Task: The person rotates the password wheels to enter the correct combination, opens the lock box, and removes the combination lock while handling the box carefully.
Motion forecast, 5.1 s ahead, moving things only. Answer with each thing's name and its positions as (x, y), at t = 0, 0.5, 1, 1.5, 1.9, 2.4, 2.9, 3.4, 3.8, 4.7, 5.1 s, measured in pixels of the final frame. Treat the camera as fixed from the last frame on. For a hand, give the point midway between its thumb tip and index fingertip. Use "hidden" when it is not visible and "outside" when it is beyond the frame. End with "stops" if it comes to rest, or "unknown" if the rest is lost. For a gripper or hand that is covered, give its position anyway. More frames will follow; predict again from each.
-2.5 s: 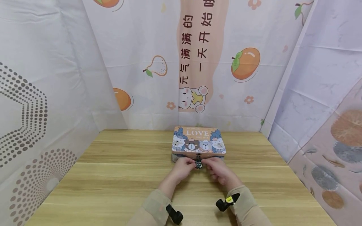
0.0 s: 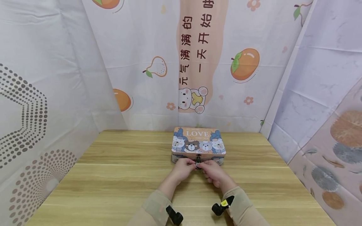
right hand: (196, 169) (196, 169) (196, 169) (196, 169) (199, 168) (204, 166) (205, 167) (199, 168) stops

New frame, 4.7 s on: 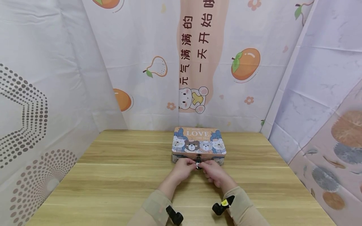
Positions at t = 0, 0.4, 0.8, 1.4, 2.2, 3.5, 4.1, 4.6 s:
right hand: (198, 169) (198, 169) (199, 169) (206, 167) (201, 167) (197, 168) (198, 169) (205, 167)

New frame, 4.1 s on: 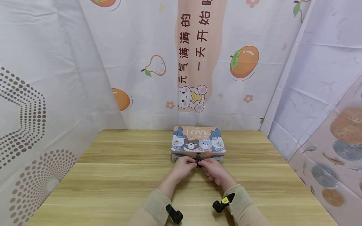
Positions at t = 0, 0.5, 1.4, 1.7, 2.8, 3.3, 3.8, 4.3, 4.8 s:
right hand: (198, 167) (205, 165) (205, 166) (202, 167) (200, 168) (200, 168) (201, 168) (201, 168) (204, 166)

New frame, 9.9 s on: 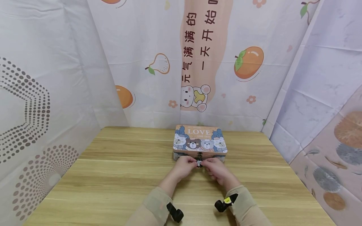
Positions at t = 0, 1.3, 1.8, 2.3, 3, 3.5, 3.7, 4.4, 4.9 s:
right hand: (200, 167) (200, 168) (199, 167) (199, 167) (207, 165) (208, 164) (207, 164) (199, 167) (200, 168)

